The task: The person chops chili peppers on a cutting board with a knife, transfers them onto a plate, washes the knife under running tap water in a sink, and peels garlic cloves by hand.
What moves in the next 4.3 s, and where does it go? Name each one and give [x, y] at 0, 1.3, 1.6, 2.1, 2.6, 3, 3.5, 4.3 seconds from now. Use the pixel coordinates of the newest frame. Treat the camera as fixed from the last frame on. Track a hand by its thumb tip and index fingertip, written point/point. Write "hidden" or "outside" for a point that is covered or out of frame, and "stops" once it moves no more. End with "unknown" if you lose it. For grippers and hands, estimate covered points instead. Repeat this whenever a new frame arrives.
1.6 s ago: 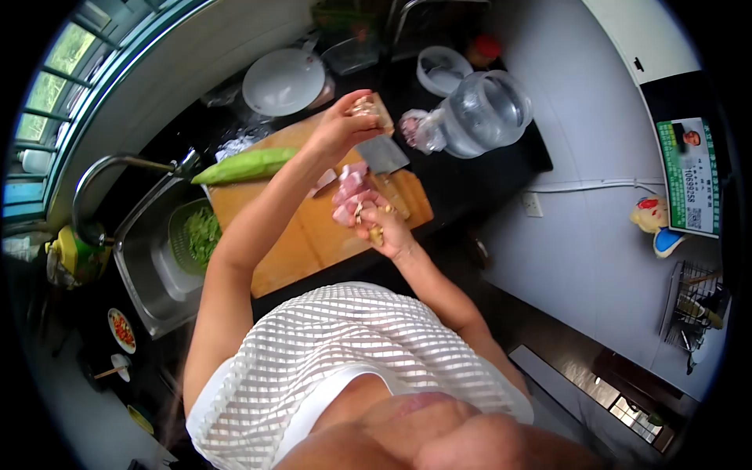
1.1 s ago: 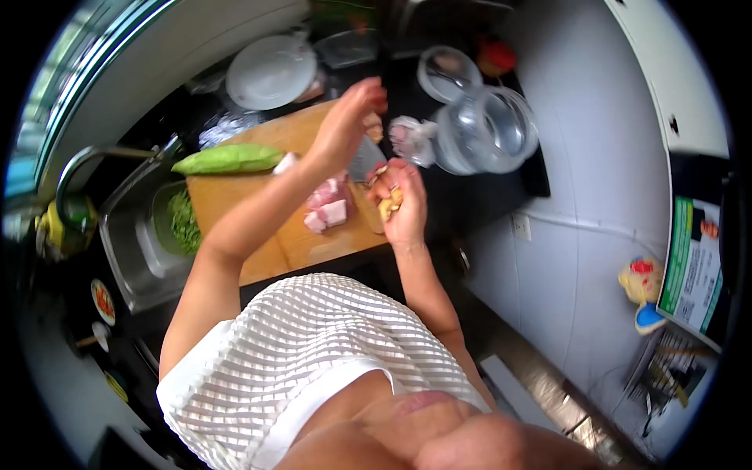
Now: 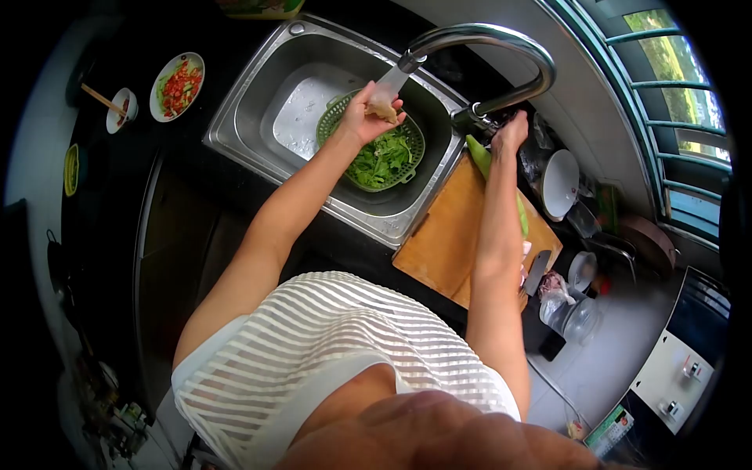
cleaver with wooden handle: [536, 275] [536, 275] [536, 275] [536, 275] [536, 275] [531, 275] [537, 283] [456, 265]
piece of ginger: [381, 110] [389, 140] [408, 162] [525, 260] [532, 250] stops
cluster of garlic cloves: hidden [363, 137] [348, 140] [433, 220] [466, 240] stops
left hand: [377, 78]/[397, 87] [364, 124]/[366, 124] [344, 125]/[352, 133] [433, 218]/[439, 213] [466, 252]/[468, 237] [455, 242]/[469, 227] [454, 229]/[454, 225] [447, 245]/[447, 240]
right hand: [523, 112]/[510, 108] [391, 140]/[396, 130] [411, 157]/[415, 153] [535, 253]/[540, 251] [536, 276]/[544, 270] [513, 302]/[526, 291] [525, 309]/[533, 299] [453, 304]/[456, 292]

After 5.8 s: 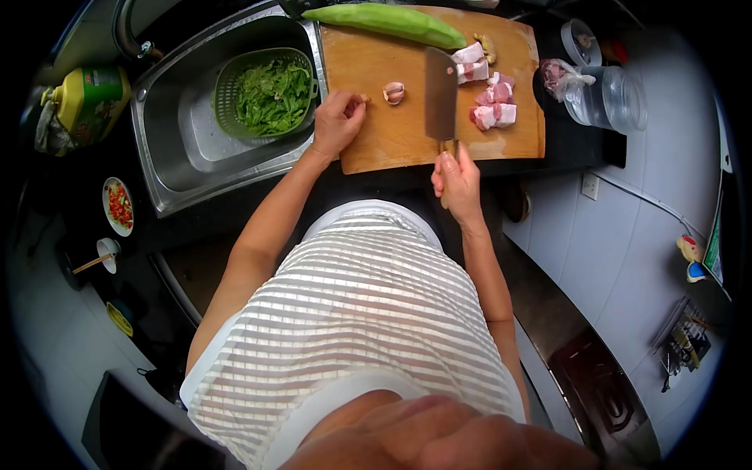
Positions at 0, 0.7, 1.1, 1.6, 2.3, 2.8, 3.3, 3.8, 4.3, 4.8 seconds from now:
cleaver with wooden handle: [441, 103] [456, 120] [456, 121] [442, 127] [440, 140] [442, 127] [513, 116] [536, 88] [527, 84] [527, 84]
cluster of garlic cloves: [395, 93] [412, 98] [412, 121] [420, 128] [427, 126] [426, 125] [412, 116] [403, 117] stops
left hand: [363, 105]/[360, 102] [411, 95]/[408, 92] [374, 99]/[365, 83] [417, 139]/[421, 127] [422, 139]/[430, 127] [425, 138]/[425, 132] [409, 130]/[408, 120] [526, 55]/[536, 45] [598, 49]/[593, 37] [614, 54]/[618, 39]
right hand: [445, 153]/[438, 138] [451, 163]/[444, 152] [453, 165]/[448, 153] [441, 175]/[444, 159] [448, 192]/[456, 173] [452, 163]/[455, 161] [525, 158]/[505, 163] [526, 122]/[538, 109] [566, 150]/[567, 142] [628, 140]/[627, 134]

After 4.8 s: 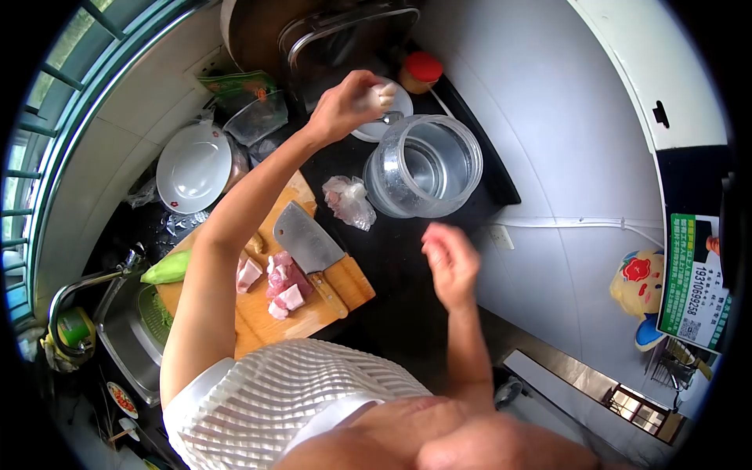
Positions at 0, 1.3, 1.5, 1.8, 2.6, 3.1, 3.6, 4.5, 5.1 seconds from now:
cleaver with wooden handle: [308, 244] [308, 244] [308, 244] [308, 244] [308, 244] [308, 244] [314, 241] [232, 362] [229, 351]
small pale garlic clove: hidden hidden [177, 349] [152, 373] [134, 336] [132, 346] [199, 359] [213, 354] [214, 350]
chrome faucet lever: [134, 255] [134, 255] [134, 255] [130, 265] [113, 299] [133, 254] [131, 266] stops
left hand: [378, 111]/[374, 80] [229, 333]/[221, 315] [175, 355]/[175, 349] [150, 375]/[145, 370] [129, 335]/[129, 332] [131, 346]/[130, 341] [200, 363]/[197, 361] [216, 355]/[212, 351] [217, 354]/[213, 354]
right hand: [432, 241]/[431, 231] [222, 315]/[224, 316] [170, 343]/[181, 348] [127, 283]/[131, 271] [110, 324]/[116, 330] [118, 246]/[126, 227] [312, 298]/[325, 271] [252, 401]/[249, 382] [243, 390]/[245, 371]

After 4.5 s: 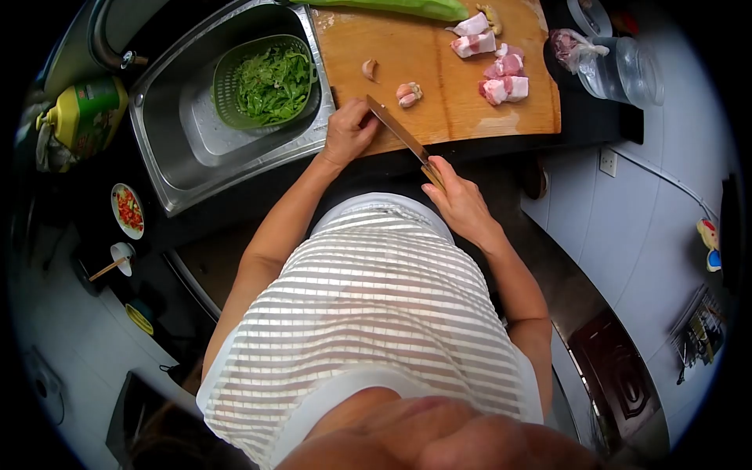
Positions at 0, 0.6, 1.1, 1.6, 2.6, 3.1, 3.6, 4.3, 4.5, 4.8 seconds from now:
cleaver with wooden handle: [399, 132] [396, 118] [429, 119] [436, 127] [385, 114] [459, 134] [409, 122] [438, 127] [480, 135] [486, 137]
cluster of garlic cloves: [408, 94] [408, 94] [408, 94] [408, 94] [408, 94] [408, 94] [408, 94] [408, 94] [408, 94] [439, 85]
single unpeeled garlic clove: [369, 69] [369, 69] [369, 69] [397, 120] hidden hidden hidden [363, 100] stops
small pale garlic clove: [371, 114] [377, 109] [353, 90] hidden hidden [420, 127] [420, 127] [420, 127] [420, 127] hidden
left hand: [376, 117]/[376, 108] [376, 116]/[375, 112] [349, 90]/[347, 89] [397, 124]/[392, 116] [332, 170]/[327, 161] [410, 133]/[407, 121] [350, 128]/[344, 113] [353, 149]/[350, 141] [377, 118]/[375, 104] [439, 93]/[437, 77]
right hand: [427, 186]/[434, 158] [417, 168]/[424, 145] [442, 170]/[440, 168] [434, 181]/[436, 156] [404, 169]/[399, 142] [444, 192]/[461, 167] [418, 179]/[421, 154] [434, 188]/[447, 165] [457, 184]/[480, 162] [464, 189]/[485, 166]

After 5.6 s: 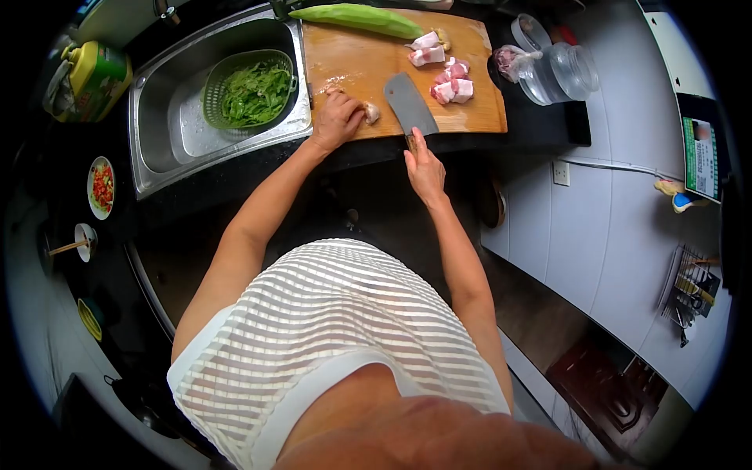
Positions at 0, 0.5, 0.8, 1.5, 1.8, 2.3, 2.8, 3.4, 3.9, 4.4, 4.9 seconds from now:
cleaver with wooden handle: [410, 108] [423, 112] [402, 107] [419, 76] [400, 103] [513, 87] [486, 78] stops
cluster of garlic cloves: [370, 113] [397, 103] [396, 103] [395, 104] [395, 104] [395, 104] [398, 104] [395, 90] [382, 84] [370, 92] [345, 96]
left hand: [362, 113]/[361, 106] [392, 113]/[390, 101] [372, 121]/[371, 112] [365, 116]/[364, 112] [363, 115]/[362, 112] [373, 117]/[374, 96] [392, 100]/[401, 86] [393, 94]/[390, 82] [369, 78]/[374, 75] [374, 100]/[372, 83] [343, 93]/[353, 85]
right hand: [406, 153]/[416, 128] [411, 157]/[427, 134] [404, 157]/[411, 132] [412, 136]/[423, 107] [402, 150]/[406, 122] [493, 111]/[510, 100] [473, 95]/[483, 87] [400, 93]/[397, 82] [392, 81]/[381, 75] [385, 90]/[381, 89] [383, 94]/[379, 95]

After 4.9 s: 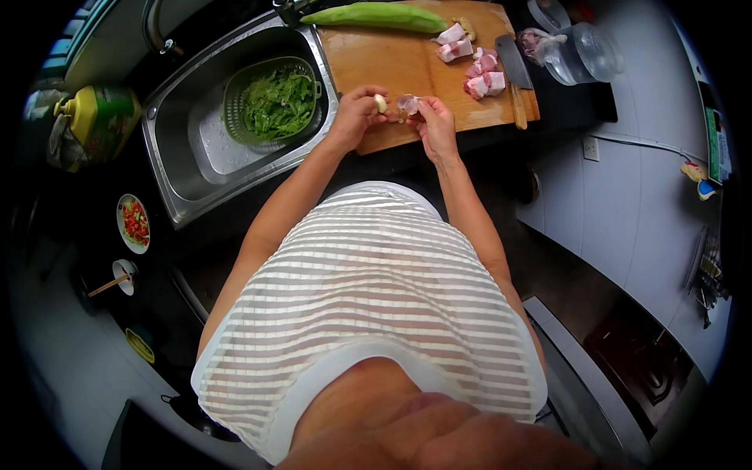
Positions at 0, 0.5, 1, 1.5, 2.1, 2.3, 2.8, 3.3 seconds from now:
cluster of garlic cloves: [382, 105] [393, 102] [392, 110] [398, 108] [394, 105] [393, 104] [397, 100] [396, 98]
left hand: [379, 103]/[387, 92] [405, 111]/[398, 100] [402, 120]/[398, 112] [403, 117]/[404, 96] [403, 114]/[402, 95] [401, 113]/[397, 95] [395, 101]/[398, 93] [394, 93]/[401, 93]
right hand: [420, 100]/[416, 100] [408, 99]/[406, 97] [405, 107]/[402, 107] [417, 100]/[408, 98] [405, 103]/[403, 98] [404, 102]/[401, 97] [410, 101]/[408, 89] [406, 98]/[401, 93]

